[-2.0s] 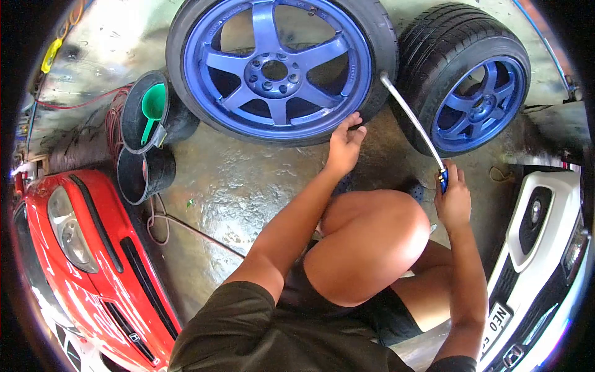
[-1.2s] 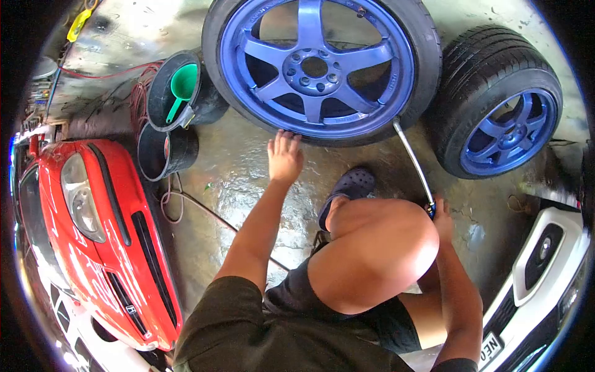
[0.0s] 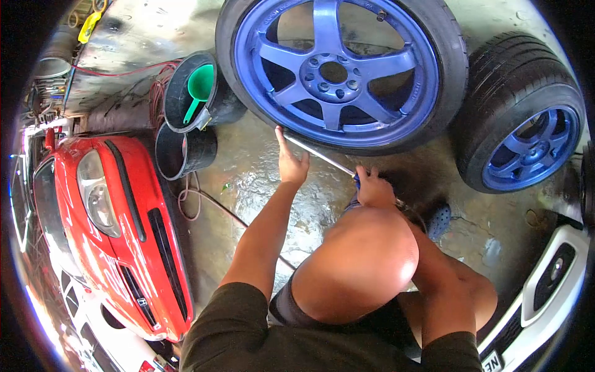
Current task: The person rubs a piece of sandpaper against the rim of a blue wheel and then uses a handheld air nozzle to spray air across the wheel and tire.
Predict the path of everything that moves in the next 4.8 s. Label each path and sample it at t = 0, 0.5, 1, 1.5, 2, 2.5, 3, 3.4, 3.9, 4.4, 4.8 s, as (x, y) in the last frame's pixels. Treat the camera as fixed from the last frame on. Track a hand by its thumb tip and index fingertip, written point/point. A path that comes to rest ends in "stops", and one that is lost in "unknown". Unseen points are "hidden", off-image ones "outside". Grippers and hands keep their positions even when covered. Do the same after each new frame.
air nozzle with long metal wand and blue handle: (330, 162) (337, 166) (328, 162) (347, 170) (341, 105) (478, 128) (502, 231) (488, 244) (487, 230) (495, 228) (487, 230)
left hand: (303, 151)/(274, 128) (295, 149)/(289, 136) (288, 137)/(279, 130) (285, 133)/(279, 123) (255, 71)/(236, 55) (408, 57)/(400, 5) (434, 162)/(465, 149) (460, 175)/(485, 177) (473, 197)/(496, 192) (471, 201)/(490, 188) (470, 200)/(487, 190)
right hand: (362, 187)/(361, 170) (365, 201)/(368, 180) (352, 191)/(360, 173) (378, 205)/(384, 188) (360, 145)/(365, 129) (478, 181)/(484, 167) (495, 266)/(497, 260) (474, 273)/(476, 269) (478, 254)/(479, 250) (485, 250)/(480, 250) (476, 251)/(472, 247)

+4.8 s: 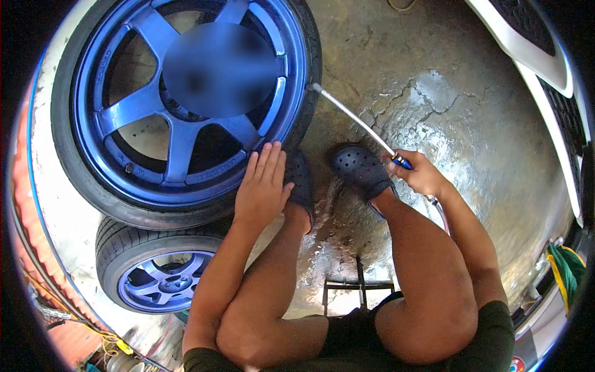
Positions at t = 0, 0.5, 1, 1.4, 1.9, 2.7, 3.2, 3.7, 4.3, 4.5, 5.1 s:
air nozzle with long metal wand and blue handle: (369, 130) (364, 149) (351, 168) (331, 191) (329, 185) (340, 165) (222, 183) (431, 158) (374, 290) (328, 353) outside
red air hose: (276, 367) (276, 367) (276, 367) (276, 367) (276, 367) (276, 367) (268, 360) (260, 353) outside outside outside
left hand: (290, 186)/(283, 152) (298, 195)/(295, 163) (297, 192)/(296, 169) (260, 190)/(261, 177) (233, 206)/(233, 201) (167, 212)/(129, 213) (164, 218)/(132, 211) (293, 310)/(286, 305) (338, 350)/(338, 346) (329, 352)/(329, 349) outside
right hand: (389, 168)/(387, 163) (386, 185)/(383, 178) (385, 195)/(380, 186) (363, 205)/(358, 191) (377, 197)/(369, 173) (378, 175)/(370, 156) (275, 195)/(264, 175) (452, 214)/(461, 188) (438, 299)/(445, 288) (438, 301)/(444, 290) outside

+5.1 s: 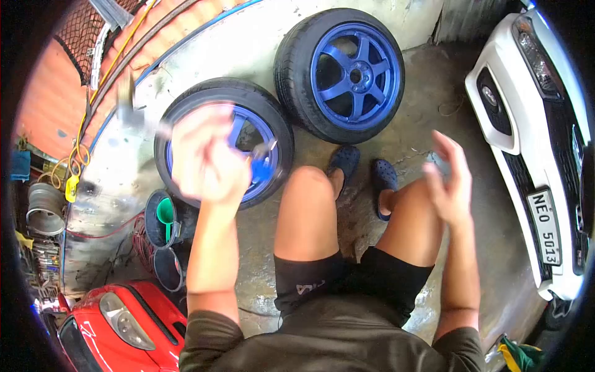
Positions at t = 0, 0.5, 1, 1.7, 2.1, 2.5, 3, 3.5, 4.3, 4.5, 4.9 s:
air nozzle with long metal wand and blue handle: (237, 160) (410, 55) (330, 141) (327, 157) (337, 159) (381, 162) (449, 195) (426, 218) (440, 191) (464, 171) (406, 106)
red air hose: (258, 313) (260, 222) (261, 209) (278, 197) (287, 191) (263, 212) (441, 212) (418, 219) (428, 204) (418, 233) (395, 167)
left hand: (214, 129)/(223, 127) (389, 134)/(385, 91) (291, 187)/(318, 191) (264, 162)/(259, 168) (269, 160)/(263, 170) (315, 162)/(326, 170) (360, 169)/(362, 170) (402, 185)/(395, 192) (417, 197)/(408, 196) (415, 196)/(404, 198) (394, 151)/(388, 143)
right hand: (422, 167)/(435, 135) (400, 97)/(397, 94) (355, 162)/(362, 163) (354, 170)/(360, 167) (365, 173)/(369, 172) (415, 174)/(415, 168) (469, 222)/(468, 218) (437, 246)/(435, 243) (447, 206)/(448, 203) (445, 202)/(449, 191) (421, 132)/(423, 128)

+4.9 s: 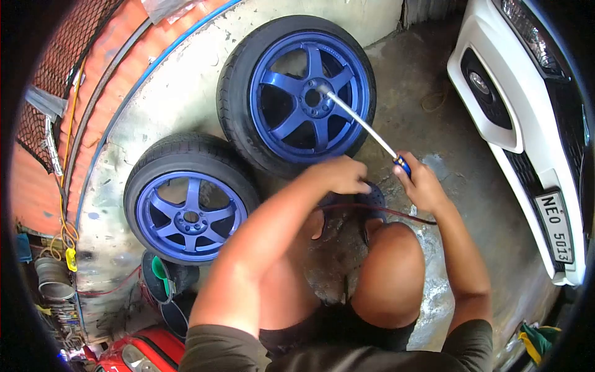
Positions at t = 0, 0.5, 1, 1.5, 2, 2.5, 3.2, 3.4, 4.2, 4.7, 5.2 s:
air nozzle with long metal wand and blue handle: (374, 134) (348, 119) (323, 109) (318, 119) (317, 125) (314, 131) (311, 123) (311, 109) (344, 81) (358, 90) (381, 101)
red air hose: (372, 207) (344, 187) (315, 170) (314, 175) (311, 176) (318, 170) (313, 171) (314, 167) (346, 164) (355, 165) (370, 169)
left hand: (367, 192)/(360, 180) (246, 96)/(228, 81) (260, 90)/(253, 64) (260, 89)/(245, 53) (261, 88)/(245, 53) (259, 94)/(248, 58) (255, 94)/(248, 61) (254, 86)/(247, 62) (262, 90)/(260, 67) (328, 84)/(322, 54) (348, 92)/(350, 67)
right hand: (396, 168)/(400, 158) (366, 143)/(369, 139) (350, 136)/(350, 126) (345, 144)/(347, 132) (344, 150)/(345, 137) (345, 153)/(345, 140) (340, 148)/(340, 137) (339, 135)/(339, 124) (359, 107)/(363, 100) (373, 120)/(377, 114) (390, 127)/(394, 124)

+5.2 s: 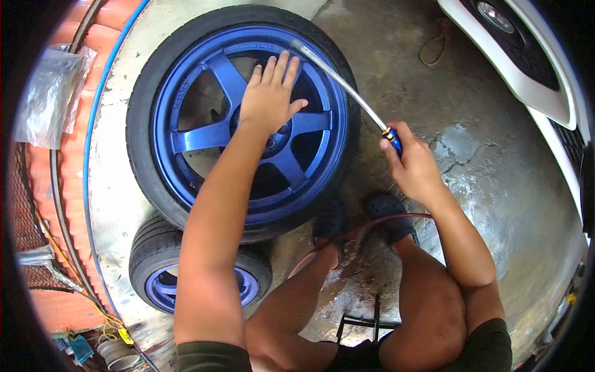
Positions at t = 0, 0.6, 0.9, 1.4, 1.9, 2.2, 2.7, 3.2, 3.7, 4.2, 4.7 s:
air nozzle with long metal wand and blue handle: (357, 98) (368, 105) (381, 105) (385, 110) (380, 115) (388, 109) (383, 118) (386, 164) (387, 167) (394, 159) (392, 153)
red air hose: (364, 224) (375, 220) (380, 220) (384, 215) (383, 215) (387, 212) (384, 213) (367, 223) (375, 223) stops
left hand: (305, 96)/(291, 56) (303, 89)/(301, 57) (302, 78)/(302, 55) (353, 79)/(313, 58) (371, 117)/(337, 88) (349, 75)/(315, 51) (366, 134)/(344, 103) (348, 174)/(339, 143) (326, 213)/(325, 178) (317, 132)/(323, 105) (342, 140)/(337, 100)
right hand: (384, 141)/(389, 129) (395, 149)/(400, 138) (405, 148)/(410, 138) (409, 151)/(414, 140) (407, 156)/(411, 144) (413, 153)/(418, 141) (408, 159)/(413, 148) (413, 200)/(416, 188) (414, 204)/(416, 193) (418, 196)/(421, 186) (417, 187)/(420, 176)

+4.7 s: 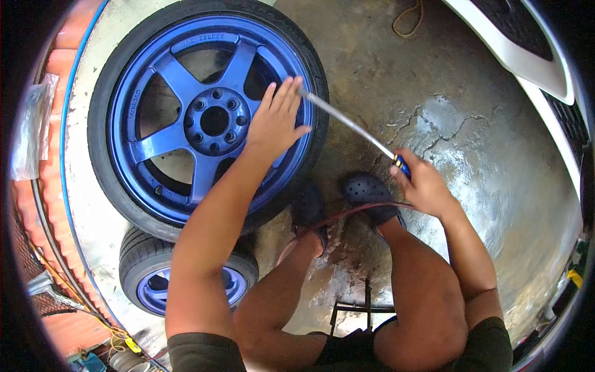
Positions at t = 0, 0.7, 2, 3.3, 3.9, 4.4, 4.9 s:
air nozzle with long metal wand and blue handle: (363, 133) (375, 129) (251, 150) (274, 164) (265, 158) (185, 153) (145, 178)
red air hose: (349, 211) (356, 202) (329, 289) (319, 301) (318, 299) (301, 311) (288, 316)
left hand: (307, 124)/(298, 81) (317, 141)/(319, 111) (195, 192)/(166, 170) (154, 233)/(129, 222) (151, 228)/(123, 221) (148, 220)/(120, 221) (144, 221)/(121, 223)
right hand: (393, 170)/(397, 157) (399, 166)/(403, 157) (297, 196)/(316, 169) (293, 207)/(317, 194) (289, 204)/(307, 187) (224, 205)/(253, 173) (194, 223)/(217, 193)

